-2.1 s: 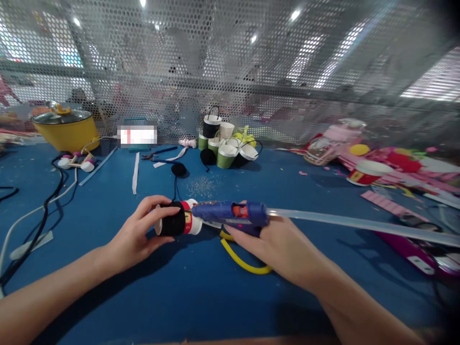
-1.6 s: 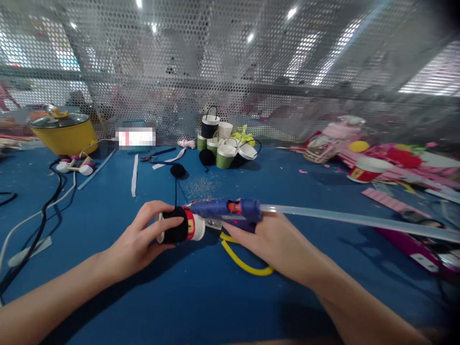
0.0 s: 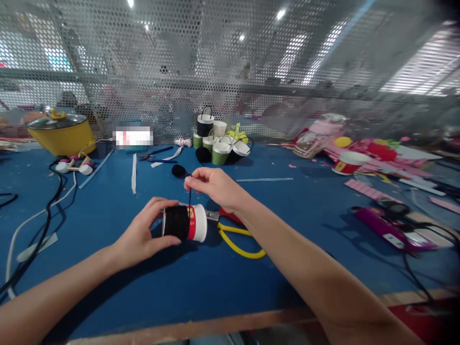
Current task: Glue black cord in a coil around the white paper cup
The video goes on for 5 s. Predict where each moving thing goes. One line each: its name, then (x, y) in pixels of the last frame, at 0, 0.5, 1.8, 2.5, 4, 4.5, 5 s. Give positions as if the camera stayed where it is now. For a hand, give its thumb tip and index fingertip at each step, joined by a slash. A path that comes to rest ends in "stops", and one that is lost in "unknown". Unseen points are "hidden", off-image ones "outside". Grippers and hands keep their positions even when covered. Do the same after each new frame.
white paper cup wrapped in black cord: (185, 222) (189, 232) (192, 230) (185, 221) (189, 230) (190, 232) (183, 221)
ball of black cord: (178, 172) (178, 172) (178, 172) (178, 172) (178, 172) (186, 151) (204, 166)
left hand: (179, 235)/(181, 205) (183, 245)/(185, 214) (176, 242)/(188, 226) (179, 228)/(175, 201) (181, 245)/(186, 214) (183, 246)/(188, 215) (177, 232)/(179, 205)
right hand: (182, 182)/(188, 187) (183, 180)/(191, 188) (179, 202)/(190, 208) (181, 194)/(189, 201) (234, 166)/(238, 170) (172, 150)/(176, 154) (234, 195)/(238, 195)

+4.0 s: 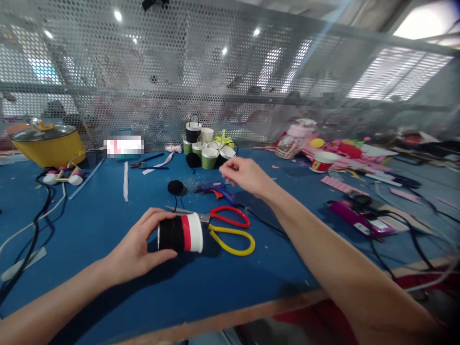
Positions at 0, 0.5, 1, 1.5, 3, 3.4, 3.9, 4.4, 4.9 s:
white paper cup wrapped in black cord: (180, 233) (181, 234) (175, 224) (171, 217) (168, 215) (171, 219) (168, 216) (167, 215) (170, 217)
blue hot glue gun: (219, 189) (217, 188) (216, 188) (216, 174) (213, 210) (213, 206) (213, 210) (212, 214) (214, 208)
ball of black cord: (175, 187) (175, 158) (191, 171) stops
left hand: (173, 248)/(177, 218) (175, 249)/(179, 218) (169, 236)/(170, 209) (164, 231)/(167, 206) (161, 226)/(169, 208) (162, 228)/(172, 215) (162, 228)/(168, 206) (162, 227)/(163, 203) (163, 228)/(169, 211)
right hand: (220, 169)/(224, 173) (162, 157)/(167, 160) (223, 197)/(226, 197) (221, 190)/(221, 189) (215, 215)/(209, 224) (214, 213)/(209, 218) (216, 214)/(208, 226) (216, 217)/(210, 228) (218, 215)/(209, 219)

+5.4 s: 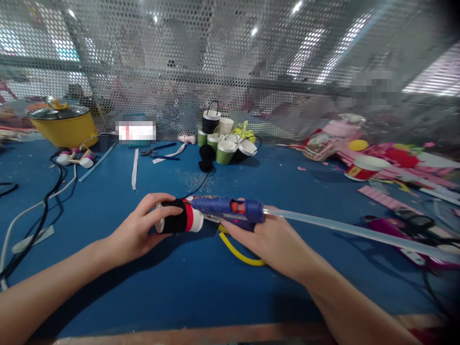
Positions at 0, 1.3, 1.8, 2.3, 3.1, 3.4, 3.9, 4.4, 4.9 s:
white paper cup wrapped in black cord: (180, 217) (175, 211) (180, 217) (174, 207) (187, 227) (187, 229) (191, 242) (193, 242) (195, 243)
blue hot glue gun: (229, 209) (230, 214) (225, 206) (248, 175) (249, 191) stops
left hand: (169, 225)/(180, 212) (171, 225)/(174, 197) (170, 226)/(181, 213) (167, 219)/(169, 195) (173, 239)/(187, 222) (177, 244)/(186, 213) (181, 258)/(190, 221) (178, 260)/(190, 229) (169, 248)/(192, 243)
right hand: (229, 213)/(221, 220) (231, 216)/(221, 227) (226, 214)/(220, 220) (239, 188)/(249, 199) (177, 193)/(177, 207) (190, 185)/(194, 192) (189, 181)/(197, 191) (185, 192)/(195, 204) (180, 210)/(196, 215)

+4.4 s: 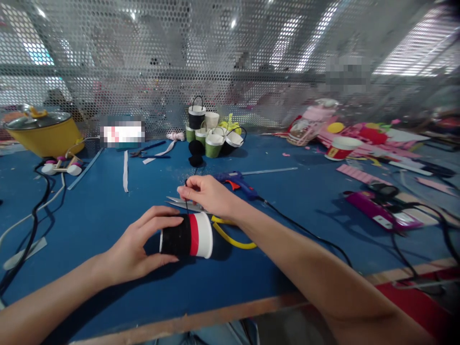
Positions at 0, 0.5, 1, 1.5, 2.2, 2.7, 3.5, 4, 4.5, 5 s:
white paper cup wrapped in black cord: (187, 235) (188, 235) (185, 227) (181, 224) (186, 234) (179, 217) (173, 209) stops
blue hot glue gun: (233, 180) (233, 180) (233, 180) (233, 180) (233, 177) (233, 176) (224, 192) (223, 204) stops
left hand: (175, 253)/(183, 223) (164, 244)/(185, 235) (175, 250)/(171, 198) (176, 231)/(175, 211) (179, 247)/(185, 214) (172, 229)/(173, 202) (169, 221)/(169, 194) stops
right hand: (176, 188)/(187, 199) (172, 206)/(188, 209) (177, 197)/(192, 203) (174, 197)/(185, 203) (192, 170)/(199, 181) (238, 187)/(236, 184) (219, 205)/(218, 212) (223, 206)/(216, 217) (223, 210)/(221, 219) (220, 213)/(222, 217)

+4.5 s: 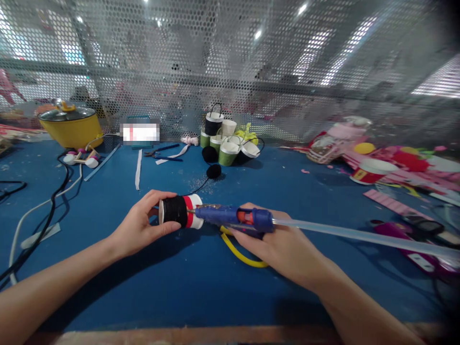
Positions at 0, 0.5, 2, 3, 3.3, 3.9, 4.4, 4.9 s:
white paper cup wrapped in black cord: (181, 212) (182, 213) (186, 220) (182, 212) (182, 214) (184, 217) (186, 221) (178, 204)
blue hot glue gun: (236, 218) (237, 217) (238, 211) (237, 220) (239, 216) (238, 210) (235, 206) (255, 181)
left hand: (178, 223)/(178, 198) (178, 223)/(179, 198) (176, 231)/(186, 211) (178, 223)/(178, 199) (177, 227)/(180, 200) (178, 231)/(183, 203) (177, 232)/(184, 212) (172, 216)/(170, 190)
right hand: (236, 222)/(232, 231) (232, 224)/(234, 230) (237, 217)/(231, 221) (236, 226)/(229, 232) (235, 222)/(231, 230) (238, 221)/(224, 220) (230, 217)/(226, 223) (251, 188)/(262, 201)

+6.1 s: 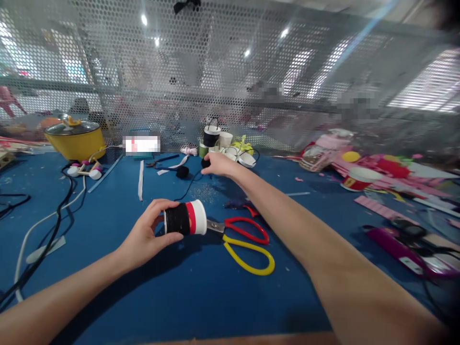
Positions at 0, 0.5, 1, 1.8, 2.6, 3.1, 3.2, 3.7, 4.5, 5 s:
white paper cup wrapped in black cord: (185, 218) (200, 249) (199, 250) (202, 258) (204, 257) (200, 248) (199, 249) (197, 250) (195, 242) (193, 235)
blue hot glue gun: (239, 205) (239, 205) (239, 205) (239, 205) (239, 205) (239, 205) (239, 205) (239, 205) (239, 205) (250, 192)
left hand: (180, 233)/(179, 206) (187, 265)/(200, 238) (190, 267)/(196, 226) (190, 277)/(198, 238) (188, 275)/(202, 248) (192, 273)/(195, 222) (193, 263)/(194, 224) (191, 263)/(194, 232) (187, 257)/(192, 226) (182, 248)/(190, 222)
right hand: (198, 172)/(199, 167) (187, 212)/(182, 225) (202, 203)/(209, 211) (201, 203)/(208, 214) (194, 218)/(200, 231) (197, 214)/(203, 224) (197, 214)/(204, 224) (195, 216)/(205, 225) (253, 191)/(260, 196) (252, 206)/(251, 199)

